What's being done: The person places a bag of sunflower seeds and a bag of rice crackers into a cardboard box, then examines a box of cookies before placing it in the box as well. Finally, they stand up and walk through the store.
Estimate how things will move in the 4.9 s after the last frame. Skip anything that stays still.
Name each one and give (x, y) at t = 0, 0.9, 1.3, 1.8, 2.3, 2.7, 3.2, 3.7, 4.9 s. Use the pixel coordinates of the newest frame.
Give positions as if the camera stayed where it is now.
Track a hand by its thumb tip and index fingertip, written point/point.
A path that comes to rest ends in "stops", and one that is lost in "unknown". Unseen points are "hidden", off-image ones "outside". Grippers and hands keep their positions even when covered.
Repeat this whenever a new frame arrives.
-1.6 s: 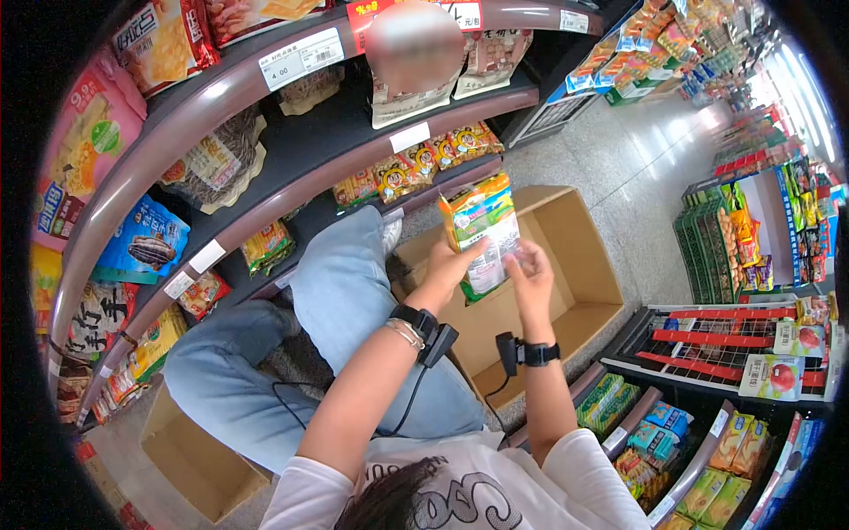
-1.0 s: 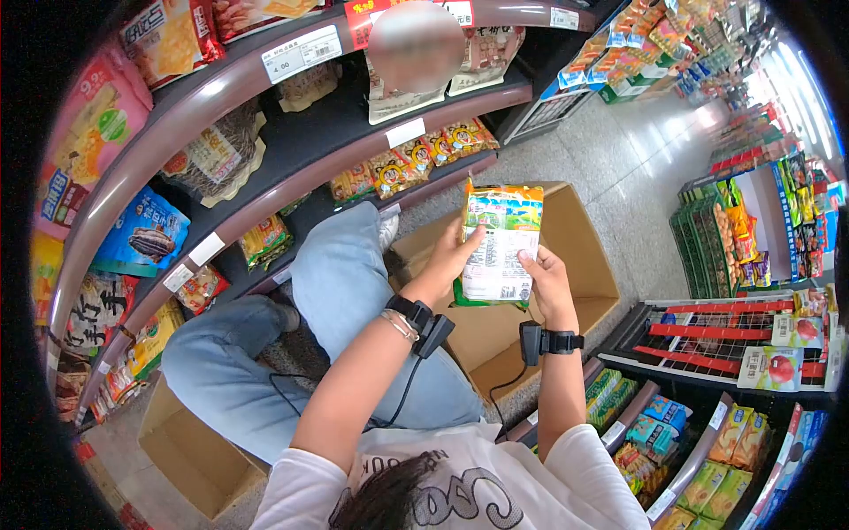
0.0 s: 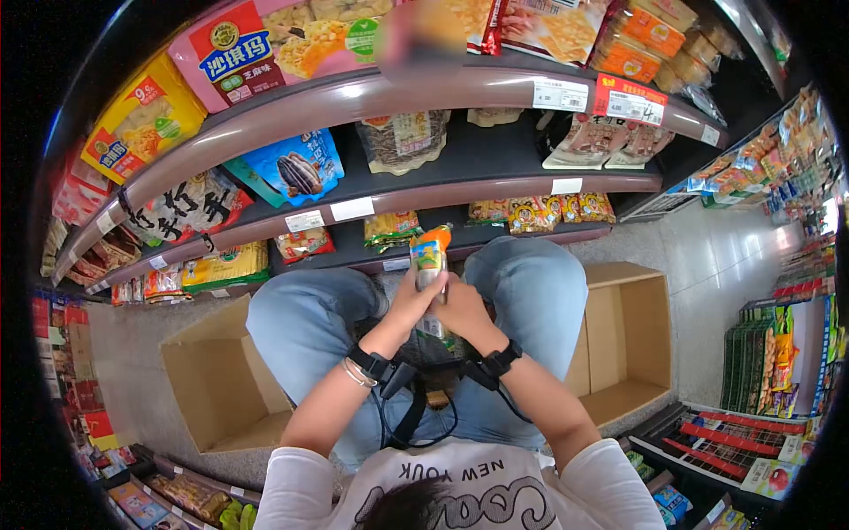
orange and green bag of rice crackers: (431, 272) (444, 243) (445, 230) (450, 218) stops
large open cardboard box: (610, 342) (610, 342) (610, 342) (610, 342) (610, 342) (610, 342) (594, 349) (597, 345) (624, 354)
left hand: (442, 273)/(431, 262) (436, 242)/(432, 240) (438, 228)/(425, 221) (420, 260)/(416, 260) (409, 261)/(410, 258) (440, 253)/(443, 244) (558, 283)/(561, 275) (580, 275)/(583, 271) (645, 273)/(645, 269)
right hand: (427, 299)/(443, 281) (459, 246)/(461, 251) (461, 223)/(466, 219) (461, 233)/(463, 233) (456, 239)/(454, 235) (592, 308)/(590, 290) (585, 422)/(598, 417) (586, 426)/(585, 425) (576, 514)/(596, 518)

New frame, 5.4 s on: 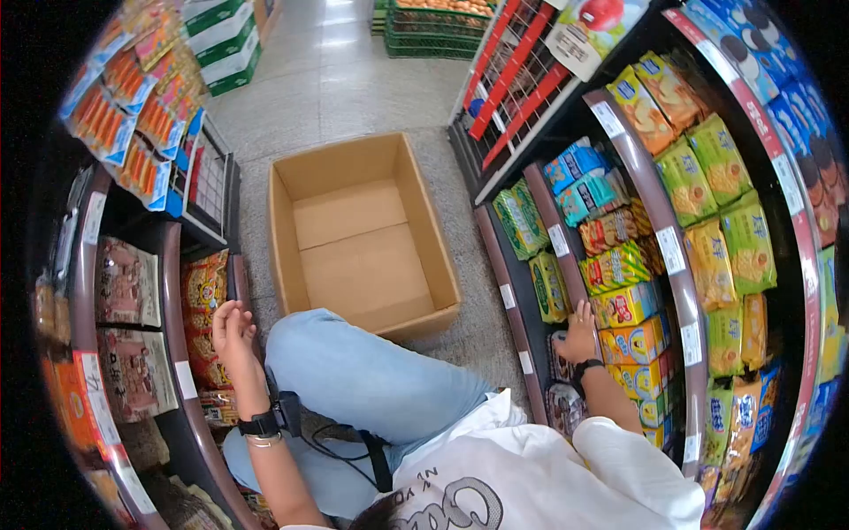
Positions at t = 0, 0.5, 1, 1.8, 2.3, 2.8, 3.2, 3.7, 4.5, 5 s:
left hand: (233, 309)/(231, 302) (271, 284)/(270, 277) (330, 296)/(330, 283) (359, 293)/(361, 280) (456, 272)/(456, 264) (543, 318)/(544, 313) (543, 328)/(544, 323) (604, 342)/(606, 336) (674, 310)/(676, 302) (767, 222)/(765, 213)
right hand: (558, 337)/(574, 317) (558, 339)/(573, 319) (557, 337)/(575, 318) (583, 439)/(599, 434) (582, 440)/(596, 435) (591, 449)/(600, 438) (596, 451)/(599, 443) (612, 474)/(621, 463) (507, 464)/(509, 459) (491, 491)/(486, 474)

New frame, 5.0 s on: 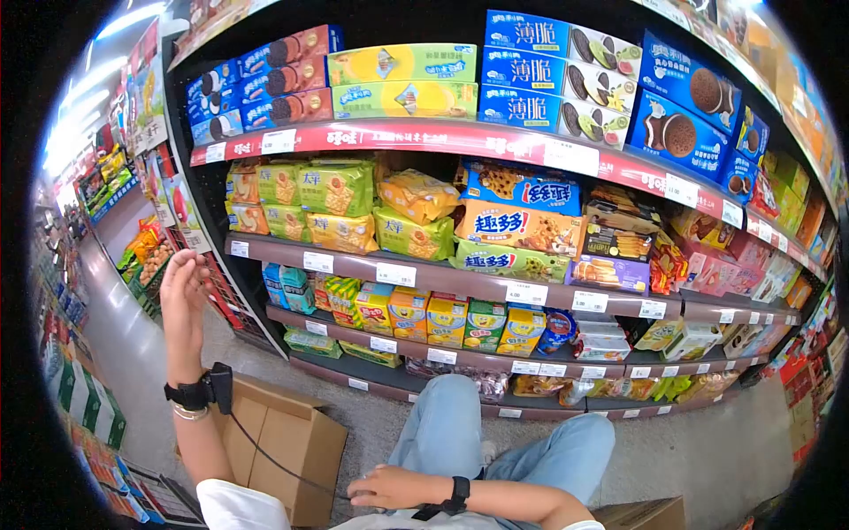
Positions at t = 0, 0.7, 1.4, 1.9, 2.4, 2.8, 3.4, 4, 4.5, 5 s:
blue and white Oreo Thins box, green filling: (564, 42) (564, 42) (564, 42) (564, 42) (564, 42) (566, 41) (563, 70) (471, 321) (492, 328) (464, 338)
left hand: (187, 261)/(192, 254) (298, 417)/(300, 414) (309, 349)/(312, 343) (393, 236)/(393, 222) (481, 68)/(470, 36) (519, 49)/(486, 27) (498, 55)/(465, 47) (421, 324)/(405, 300) (461, 334)/(452, 316) (423, 338)/(428, 325)
right hand: (357, 502)/(355, 495) (502, 359)/(498, 347) (536, 295)/(538, 279) (578, 223)/(584, 203) (633, 104)/(654, 91) (620, 82)/(637, 77) (639, 104)/(656, 105) (524, 330)/(543, 309) (484, 348)/(513, 328) (495, 348)/(509, 322)

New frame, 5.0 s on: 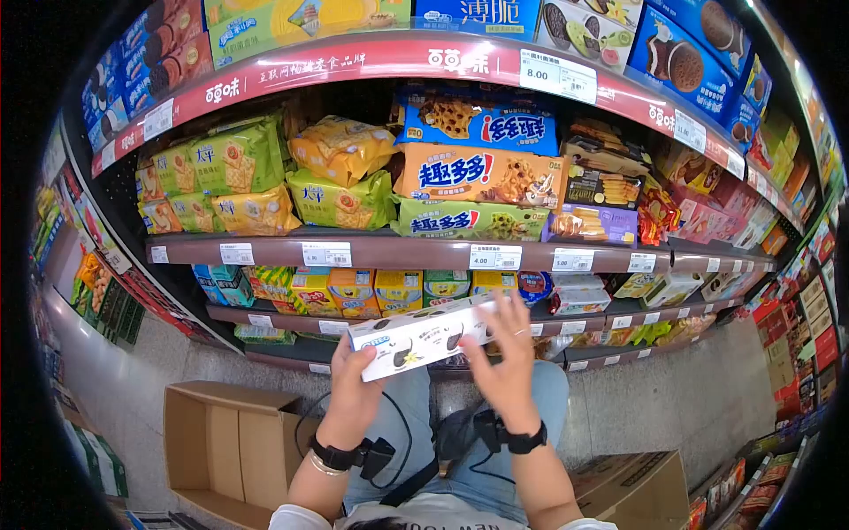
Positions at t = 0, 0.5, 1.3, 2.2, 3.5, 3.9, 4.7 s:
blue and white Oreo Thins box, green filling: (424, 337) (350, 356) (234, 446) (292, 440) (334, 442) hidden hidden
left hand: (371, 348)/(375, 321) (267, 360)/(294, 340) (249, 467)/(222, 441) (305, 453)/(289, 453) (320, 433)/(320, 430) (303, 373)/(303, 363) (478, 6)/outside
right hand: (467, 342)/(481, 307) (428, 346)/(434, 311) (246, 443)/(223, 418) (273, 406)/(271, 399) (299, 398)/(299, 394) (299, 361)/(296, 349) (661, 81)/(664, 55)

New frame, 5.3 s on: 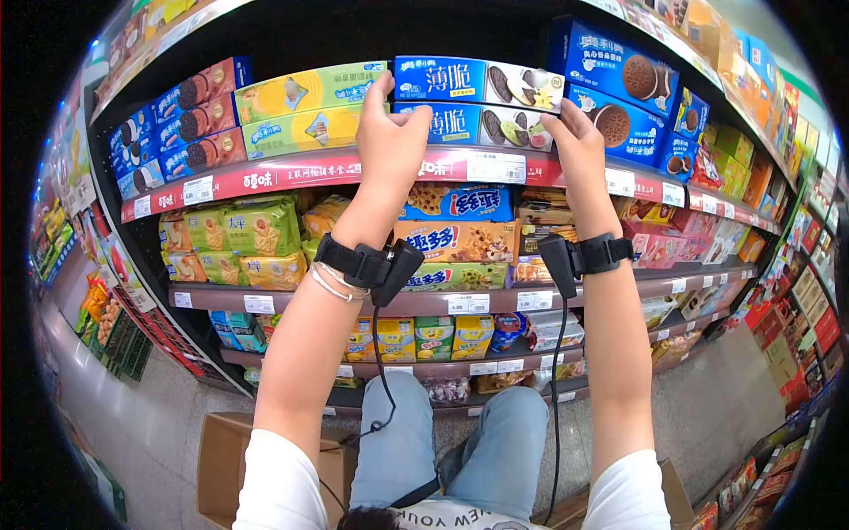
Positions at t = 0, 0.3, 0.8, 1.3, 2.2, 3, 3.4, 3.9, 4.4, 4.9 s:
blue and white Oreo Thins box, vanilla: (480, 82) (492, 74) (437, 320) (428, 355) (418, 367) (303, 424) (295, 467) (326, 472) (334, 468) (321, 469)
left hand: (423, 107)/(387, 77) (416, 105)/(369, 70) (378, 340)/(355, 316) (381, 354)/(368, 339) (375, 376)/(370, 348) (303, 451)/(292, 435) (303, 475)/(289, 470) (333, 480)/(318, 475) (336, 479)/(329, 471) (304, 452)/(304, 449)
right hand: (544, 114)/(554, 99) (580, 120)/(590, 103) (504, 331)/(522, 328) (474, 367)/(493, 347) (457, 363)/(469, 343) (320, 418)/(314, 392) (290, 430)/(283, 423) (302, 433)/(302, 432) (308, 433)/(307, 432) (301, 420)/(299, 417)

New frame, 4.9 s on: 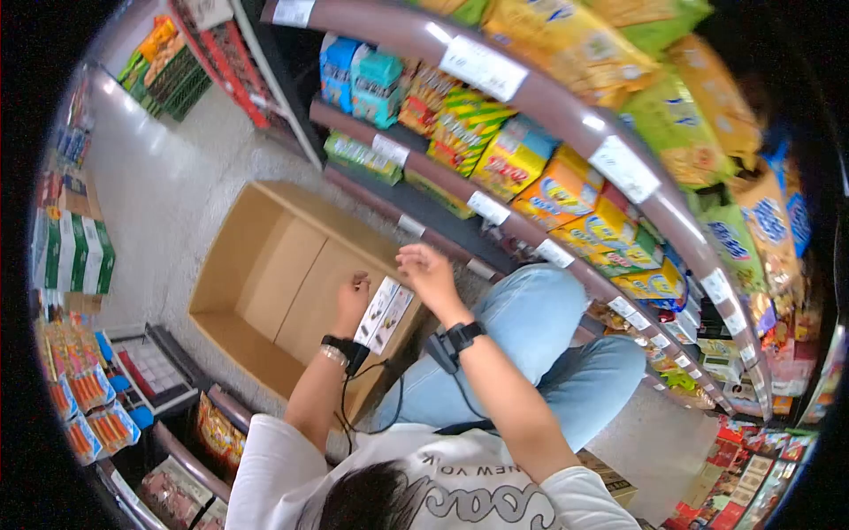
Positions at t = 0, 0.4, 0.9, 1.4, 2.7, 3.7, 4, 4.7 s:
blue and white Oreo Thins box, green and pink filling: hidden hidden hidden hidden (831, 326) (644, 325) (651, 317) (642, 340)
left hand: (365, 280)/(366, 275) (585, 298)/(591, 277) unknown
right hand: (405, 260)/(400, 251) (655, 312)/(658, 289) unknown

